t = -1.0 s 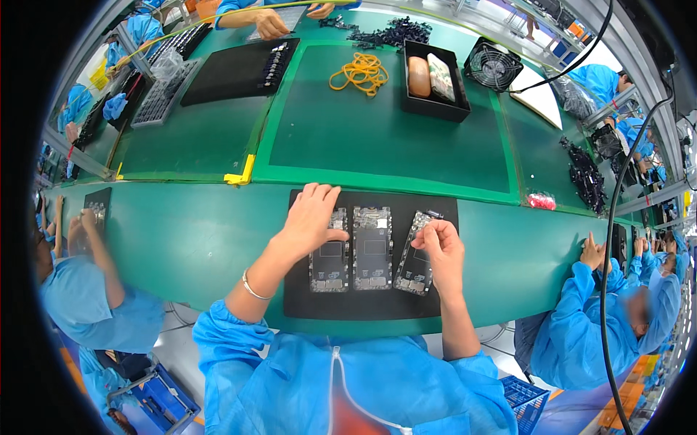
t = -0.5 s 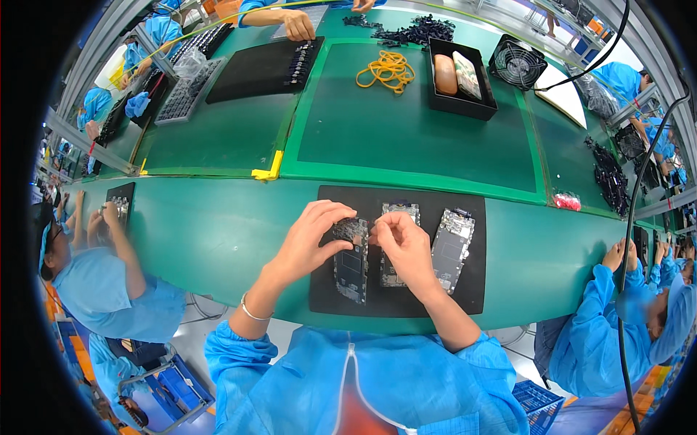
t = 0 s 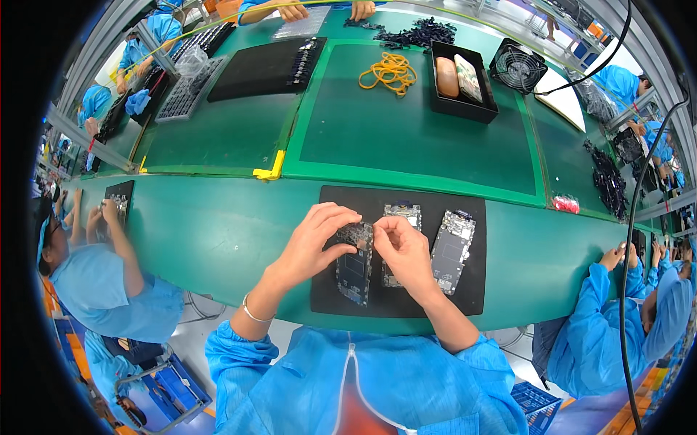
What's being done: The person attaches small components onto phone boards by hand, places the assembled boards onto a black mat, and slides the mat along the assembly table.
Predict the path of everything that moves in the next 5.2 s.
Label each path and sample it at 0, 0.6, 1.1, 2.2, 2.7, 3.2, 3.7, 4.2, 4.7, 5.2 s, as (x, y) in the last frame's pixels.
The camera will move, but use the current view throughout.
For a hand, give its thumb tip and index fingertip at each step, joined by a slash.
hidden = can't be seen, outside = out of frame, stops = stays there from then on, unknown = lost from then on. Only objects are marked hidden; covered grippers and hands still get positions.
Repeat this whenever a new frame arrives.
phone board with dark center: (354, 263) (355, 247) (537, 256) (537, 256) (537, 256) hidden hidden hidden hidden hidden
left hand: (351, 252)/(357, 219) (349, 236)/(354, 201) (315, 270)/(303, 233) (422, 292)/(427, 276) (324, 288)/(325, 281) (314, 295)/(315, 292) (321, 290)/(320, 291) (321, 290)/(320, 291) (308, 280)/(309, 281) (314, 287)/(312, 286)
right hand: (376, 231)/(375, 230) (471, 220)/(469, 217) (565, 204)/(566, 202) (452, 252)/(449, 238) (342, 247)/(335, 241) (349, 239)/(343, 237) (344, 240)/(342, 232) (347, 240)/(342, 236) (345, 241)/(340, 235) (342, 245)/(336, 241)

